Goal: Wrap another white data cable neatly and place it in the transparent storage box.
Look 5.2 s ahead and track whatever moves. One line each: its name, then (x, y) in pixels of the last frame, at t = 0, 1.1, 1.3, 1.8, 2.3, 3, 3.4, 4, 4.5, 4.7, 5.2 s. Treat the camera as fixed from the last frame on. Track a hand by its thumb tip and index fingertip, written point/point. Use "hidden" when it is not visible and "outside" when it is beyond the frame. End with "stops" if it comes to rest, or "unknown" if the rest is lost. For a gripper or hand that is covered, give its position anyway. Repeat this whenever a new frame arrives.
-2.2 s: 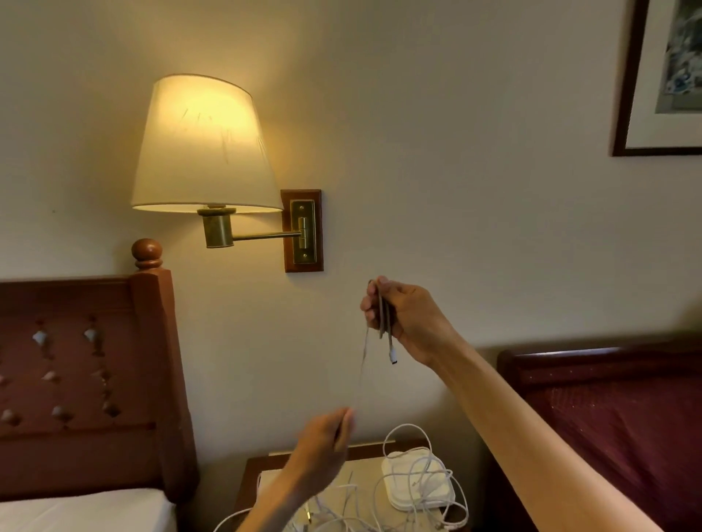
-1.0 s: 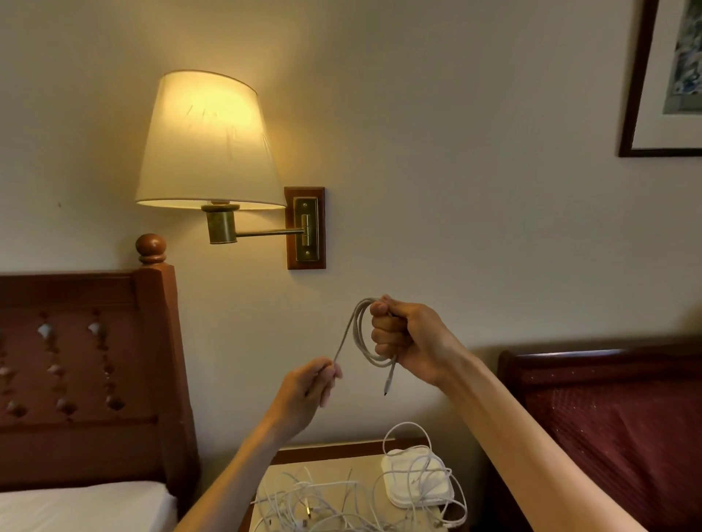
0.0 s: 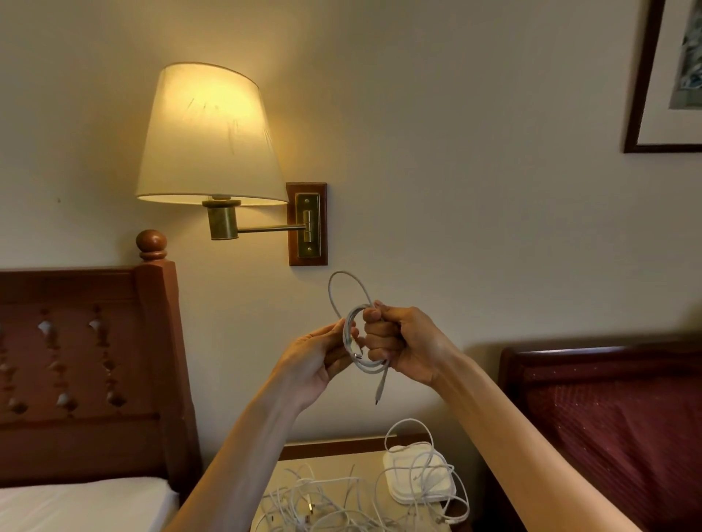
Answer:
white data cable: (360, 337) (357, 307) (351, 312) (347, 310) (352, 320) (346, 318) (345, 316) (356, 324) (368, 338) (366, 333) (369, 331)
left hand: (342, 328)/(359, 326) (314, 292)/(331, 309) (337, 272)/(356, 295) (335, 277)/(342, 307) (339, 287)/(349, 316) (327, 287)/(330, 309) (321, 287)/(322, 305) (329, 295)/(330, 318) (345, 308)/(346, 335) (345, 300)/(361, 325) (358, 313)/(351, 303)
right hand: (376, 306)/(378, 320) (373, 272)/(368, 292) (363, 277)/(363, 300) (371, 298)/(358, 309) (376, 302)/(372, 299) (363, 345)/(372, 319) (329, 409)/(319, 397) (391, 343)/(382, 344) (385, 324)/(370, 326) (381, 318)/(355, 322) (385, 320)/(366, 324)

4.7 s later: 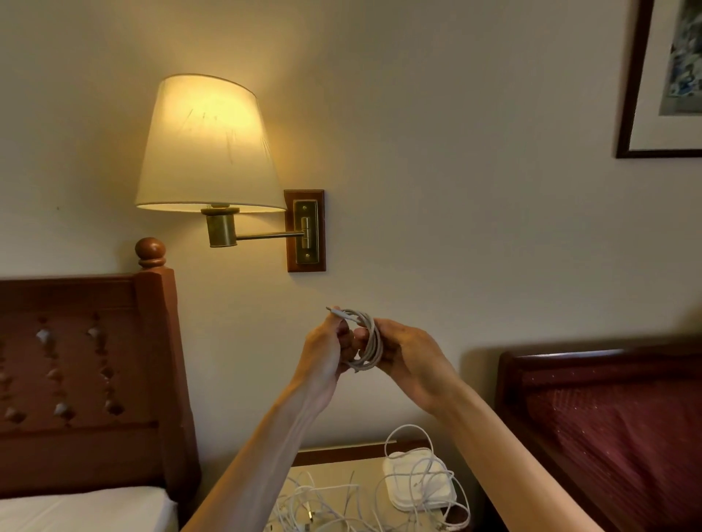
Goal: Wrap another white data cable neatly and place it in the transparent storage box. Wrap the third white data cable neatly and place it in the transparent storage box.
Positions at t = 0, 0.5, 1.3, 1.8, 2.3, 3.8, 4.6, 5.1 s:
white data cable: (363, 339) (367, 336) (364, 370) (407, 458) outside outside outside outside
white data cable: hidden hidden hidden hidden hidden hidden (388, 478) (377, 366)
left hand: (342, 306)/(358, 331) (355, 319)/(348, 309) (343, 338)/(351, 345) (368, 459)/(374, 462) outside outside (381, 468)/(386, 472) (309, 404)/(317, 378)
right hand: (378, 324)/(352, 328) (382, 326)/(363, 330) (388, 362)/(365, 349) (417, 436)/(405, 430) outside outside (403, 479)/(402, 485) (406, 346)/(398, 351)

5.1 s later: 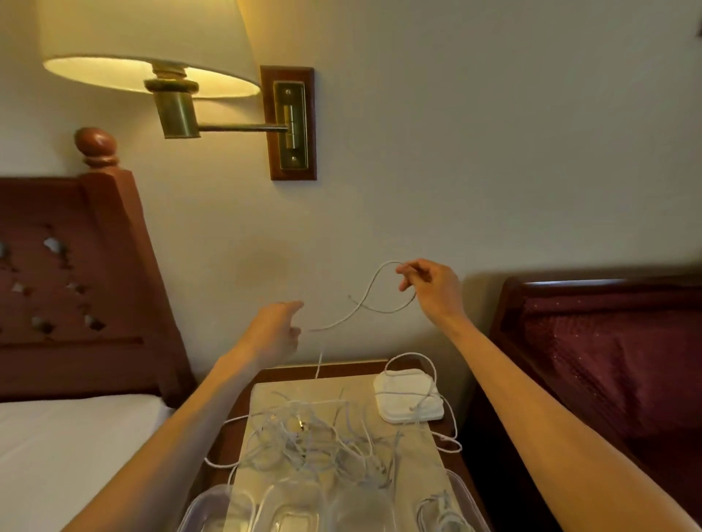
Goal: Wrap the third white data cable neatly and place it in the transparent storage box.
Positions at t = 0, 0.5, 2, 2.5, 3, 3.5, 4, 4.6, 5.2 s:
white data cable: (373, 287) (350, 262) (377, 199) (405, 161) (385, 223) (346, 230) (396, 197) (369, 254) (393, 237)
left hand: (296, 326)/(304, 298) (327, 261)/(336, 269) (363, 138)/(356, 169) (335, 246)/(334, 278) (381, 217)/(369, 253) (328, 165)/(328, 199) (330, 288)/(318, 323) (356, 213)/(338, 238) (272, 263)/(279, 281)
right hand: (407, 266)/(398, 271) (379, 267)/(371, 288) (391, 181)/(359, 198) (436, 113)/(444, 111) (378, 182)/(360, 214) (361, 191)/(331, 215) (407, 149)/(391, 165) (370, 221)/(342, 257) (412, 200)/(413, 217)

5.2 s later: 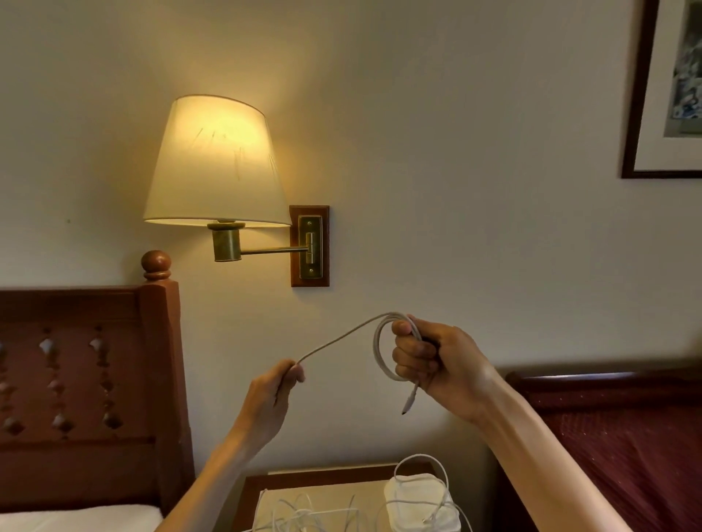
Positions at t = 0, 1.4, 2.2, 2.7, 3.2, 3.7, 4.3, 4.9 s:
white data cable: (394, 344) (355, 377) (349, 373) (360, 368) (361, 374) (361, 378) (357, 361) (350, 357)
left hand: (295, 364)/(299, 381) (342, 368)/(356, 371) (320, 344)/(345, 347) (348, 361)/(348, 360) (338, 365)/(358, 353) (349, 341)/(356, 380) (337, 332)/(340, 368) (328, 332)/(335, 367)
right hand: (406, 318)/(406, 334) (365, 332)/(362, 369) (346, 331)/(343, 352) (359, 327)/(365, 359) (358, 323)/(359, 363) (357, 321)/(354, 358) (384, 349)/(381, 363) (365, 349)/(366, 343)

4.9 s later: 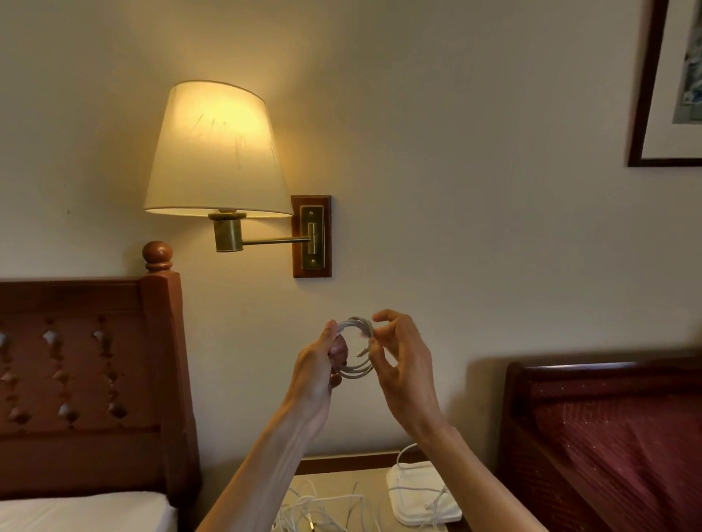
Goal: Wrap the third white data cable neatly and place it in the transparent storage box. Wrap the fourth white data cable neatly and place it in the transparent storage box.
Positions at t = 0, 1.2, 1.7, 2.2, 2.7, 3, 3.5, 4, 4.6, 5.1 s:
white data cable: (354, 347) (365, 413) outside outside outside outside stops
white data cable: hidden hidden hidden hidden hidden (423, 475) (420, 473) (390, 422) (384, 416) (381, 431)
left hand: (332, 322)/(339, 356) (358, 385)/(374, 400) outside outside outside outside (358, 492)/(363, 490) (349, 446)/(346, 425) (347, 397)/(355, 410) (341, 460)/(330, 494)
right hand: (369, 338)/(371, 332) (381, 403)/(363, 409) outside outside outside (410, 525)/(407, 529) (408, 499)/(399, 482) (395, 405)/(392, 408) (418, 466)/(420, 471) (425, 404)/(412, 414)

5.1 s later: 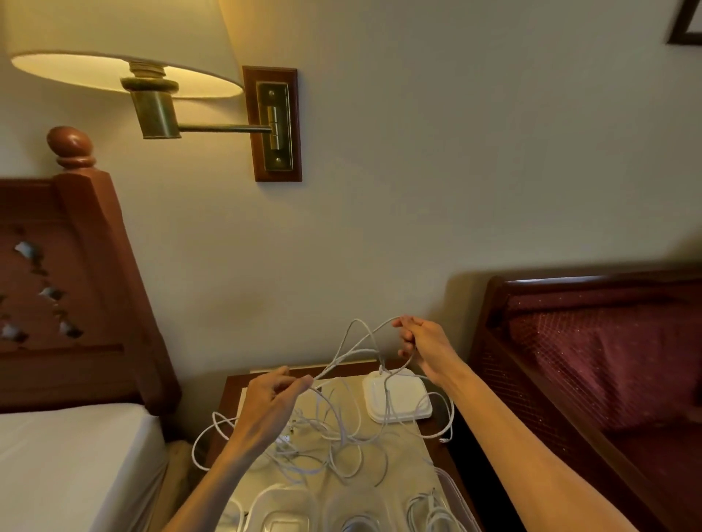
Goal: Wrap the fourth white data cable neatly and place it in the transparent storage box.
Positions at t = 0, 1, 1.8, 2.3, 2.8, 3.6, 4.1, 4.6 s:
white data cable: (356, 346) (353, 361) (318, 269) (330, 338) (350, 322) (320, 268) (300, 321) (310, 340)
left hand: (313, 375)/(302, 407) (342, 343)/(325, 359) (290, 225)/(301, 256) (285, 340)/(288, 337) (281, 335)/(292, 350) (284, 186)/(297, 199) (251, 272)/(261, 280) (260, 316)/(240, 324)
right hand: (403, 318)/(390, 328) (412, 327)/(402, 340) (362, 347)/(363, 321) (358, 262)/(348, 273) (391, 239)/(373, 268) (311, 321)/(302, 324) (349, 298)/(345, 302) (349, 292)/(348, 302)

